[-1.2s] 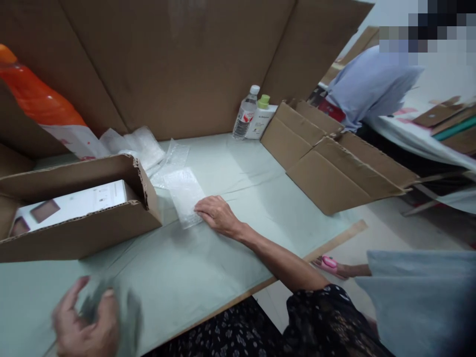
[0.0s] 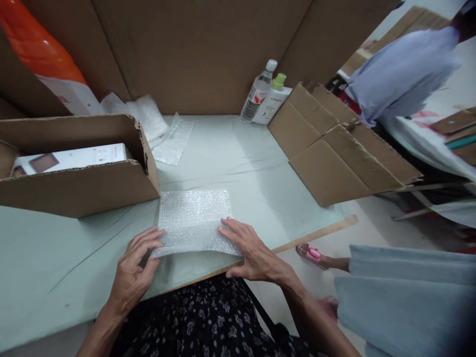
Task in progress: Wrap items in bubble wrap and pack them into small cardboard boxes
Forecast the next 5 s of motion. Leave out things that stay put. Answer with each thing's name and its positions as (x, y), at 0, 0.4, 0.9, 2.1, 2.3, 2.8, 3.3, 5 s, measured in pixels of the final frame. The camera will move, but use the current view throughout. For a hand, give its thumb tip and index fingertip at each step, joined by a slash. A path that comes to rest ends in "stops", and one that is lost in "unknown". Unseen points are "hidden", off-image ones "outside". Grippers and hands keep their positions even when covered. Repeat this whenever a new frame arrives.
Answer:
bubble wrap sheet: (193, 222) (195, 235) (197, 235) (192, 246) (189, 243) (187, 234) (184, 234) hidden
left hand: (157, 250)/(163, 249) (161, 243)/(160, 242) (161, 236)/(156, 229) (175, 290)/(191, 273) (177, 273)/(185, 261) (174, 258)/(169, 238) (174, 241)/(172, 226) (137, 222)/(145, 213)
right hand: (224, 267)/(219, 230) (228, 235)/(226, 238) (227, 228)/(229, 213) (209, 277)/(200, 262) (220, 278)/(208, 252) (196, 255)/(186, 249) (187, 242)/(188, 221) unknown

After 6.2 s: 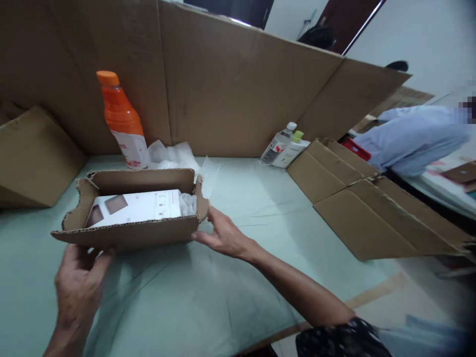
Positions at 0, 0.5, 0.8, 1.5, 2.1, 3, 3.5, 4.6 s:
bubble wrap sheet: (188, 204) (242, 233) (230, 225) hidden hidden hidden hidden hidden
cardboard box with white carton: (134, 213) (190, 249) (187, 244) (296, 188) (307, 176) (307, 172) stops
cardboard box with purple-edged white packs: (36, 159) (36, 159) (36, 159) (36, 159) (36, 159) (36, 159) (36, 159) (25, 272)
left hand: (110, 242)/(91, 223) (149, 296)/(141, 270) unknown
right hand: (192, 232)/(193, 209) (241, 267)/(241, 233) (228, 263)/(231, 232) (307, 226)/(309, 211) (303, 217)/(306, 203) (303, 217)/(296, 214) (227, 250)/(214, 239) (181, 250)/(169, 240)

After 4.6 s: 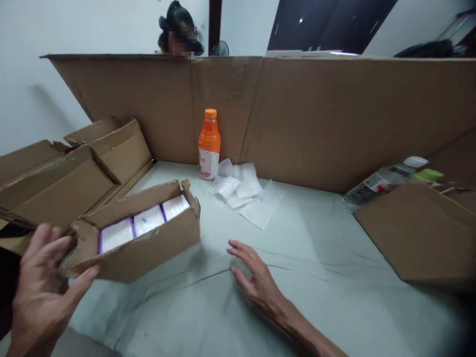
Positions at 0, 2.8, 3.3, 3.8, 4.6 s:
cardboard box with purple-edged white packs: (134, 233) hidden (192, 216) (209, 190) (210, 190)
long bubble wrap strip: (247, 180) hidden hidden hidden (256, 188)
right hand: (232, 269)/(224, 253) (290, 224)/(284, 214) (274, 242)/(267, 220) (248, 221)/(247, 203) (266, 186)/(261, 184)

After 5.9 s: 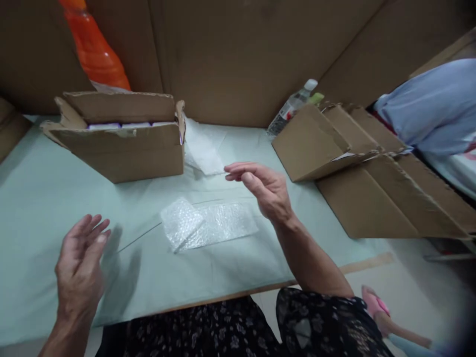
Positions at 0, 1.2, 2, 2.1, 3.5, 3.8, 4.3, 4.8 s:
long bubble wrap strip: (207, 224) (170, 225) (171, 226) (181, 223) (163, 225) (166, 232) (168, 242) (174, 235)
right hand: (234, 181)/(222, 181) (217, 218)/(211, 205) (232, 218)/(234, 217) (240, 217)/(243, 214) (198, 213)/(196, 203) (197, 223)/(188, 214) (197, 271)/(183, 255) (221, 225)/(219, 219)

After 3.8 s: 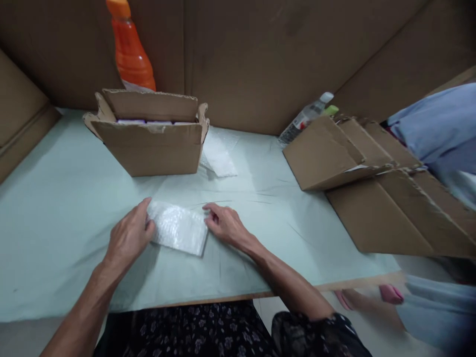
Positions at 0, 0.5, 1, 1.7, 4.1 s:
cardboard box with purple-edged white packs: (151, 135) (151, 135) (151, 135) (151, 135) (266, 218)
long bubble wrap strip: (177, 227) (179, 237) (185, 231) (135, 91) (274, 219)
left hand: (149, 218)/(149, 199) (160, 210)/(162, 194) (162, 230)/(151, 214) (100, 107)/(72, 74) unknown
right hand: (208, 221)/(200, 211) (207, 268)/(195, 250) (232, 225)/(230, 219) (209, 95)/(193, 81) (319, 264)/(338, 233)

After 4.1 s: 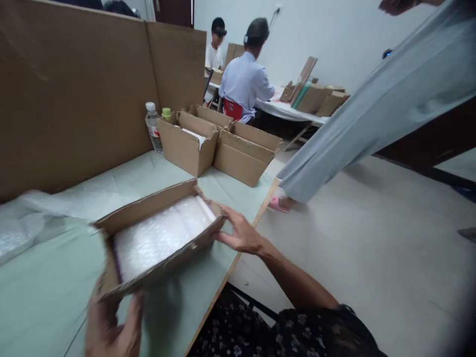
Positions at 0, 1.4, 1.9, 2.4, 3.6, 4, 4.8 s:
cardboard box with purple-edged white packs: (158, 238) (236, 170) (236, 173) (228, 173) stops
long bubble wrap strip: (160, 236) (237, 162) (234, 166) (237, 165) hidden hidden hidden

